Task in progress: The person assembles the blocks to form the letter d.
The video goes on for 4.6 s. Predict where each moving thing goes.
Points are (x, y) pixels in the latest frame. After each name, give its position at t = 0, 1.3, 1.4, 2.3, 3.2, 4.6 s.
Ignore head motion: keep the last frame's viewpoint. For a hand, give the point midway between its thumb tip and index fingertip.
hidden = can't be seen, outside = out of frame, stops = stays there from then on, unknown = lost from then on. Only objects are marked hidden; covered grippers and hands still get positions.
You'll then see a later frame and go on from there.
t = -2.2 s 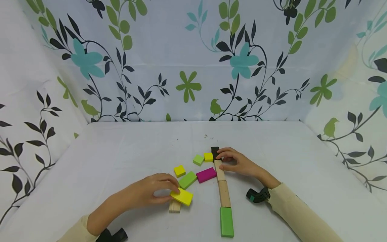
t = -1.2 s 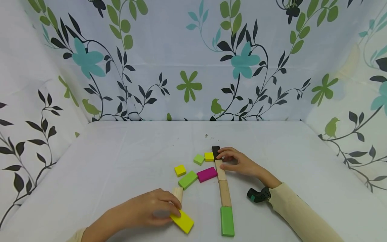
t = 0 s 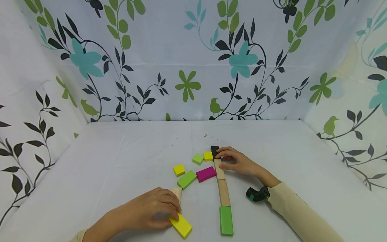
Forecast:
small yellow square block: (179, 170) (179, 170) (180, 170) (179, 171) (176, 172) (185, 185)
left hand: (171, 222) (174, 176) (175, 174) (177, 172) (173, 173) (182, 188)

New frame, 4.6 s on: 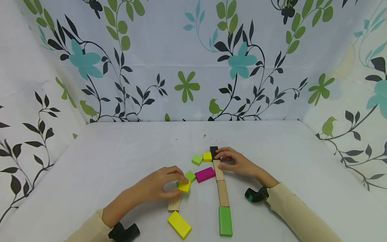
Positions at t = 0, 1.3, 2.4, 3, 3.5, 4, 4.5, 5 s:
small yellow square block: (184, 186) (197, 210) (199, 229) (198, 232) stops
left hand: (181, 188) (195, 211) (199, 230) (198, 236) (197, 237) (199, 224) (195, 197) (187, 179)

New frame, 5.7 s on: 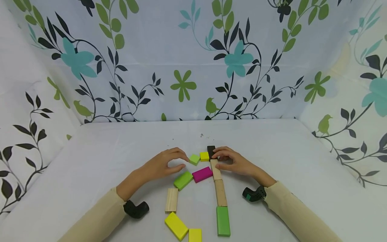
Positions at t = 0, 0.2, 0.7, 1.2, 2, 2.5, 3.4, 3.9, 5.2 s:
small light green square block: (194, 159) (194, 159) (194, 159) (194, 160) (193, 160) (191, 162) (193, 172) (199, 182) (207, 214)
left hand: (183, 164) (184, 162) (188, 158) (189, 160) (187, 160) (185, 163) (188, 173) (192, 183) (200, 214)

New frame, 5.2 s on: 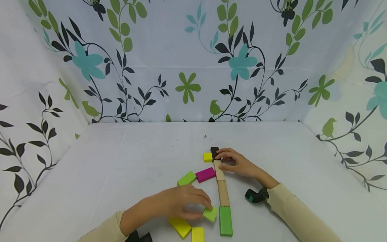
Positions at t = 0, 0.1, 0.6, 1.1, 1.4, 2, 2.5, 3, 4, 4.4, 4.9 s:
small light green square block: (210, 213) (211, 217) (214, 229) (215, 236) stops
left hand: (203, 213) (204, 216) (207, 228) (208, 236) (210, 235) (216, 231) (211, 214) (202, 194) (193, 167) (194, 160) (195, 156)

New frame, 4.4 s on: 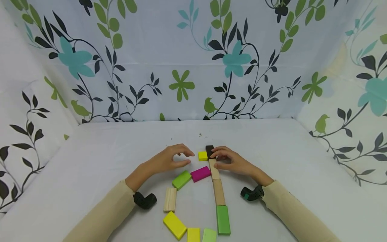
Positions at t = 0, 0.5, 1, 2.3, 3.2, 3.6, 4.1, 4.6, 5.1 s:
small yellow square block: (203, 156) (203, 156) (203, 156) (203, 156) (201, 155) (199, 154) (198, 157) (200, 160) (203, 169)
left hand: (188, 160) (189, 155) (189, 154) (198, 156) (196, 155) (194, 154) (193, 157) (196, 161) (199, 169)

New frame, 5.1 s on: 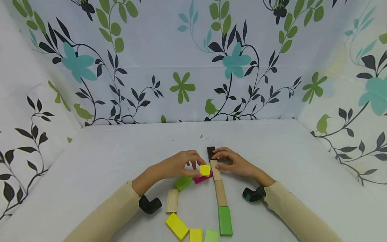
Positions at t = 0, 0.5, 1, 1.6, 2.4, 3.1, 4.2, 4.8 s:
small yellow square block: (204, 170) (207, 180) (214, 194) (219, 208) (225, 230) (229, 238) stops
left hand: (200, 170) (203, 180) (209, 193) (213, 207) (219, 227) (222, 236) outside outside

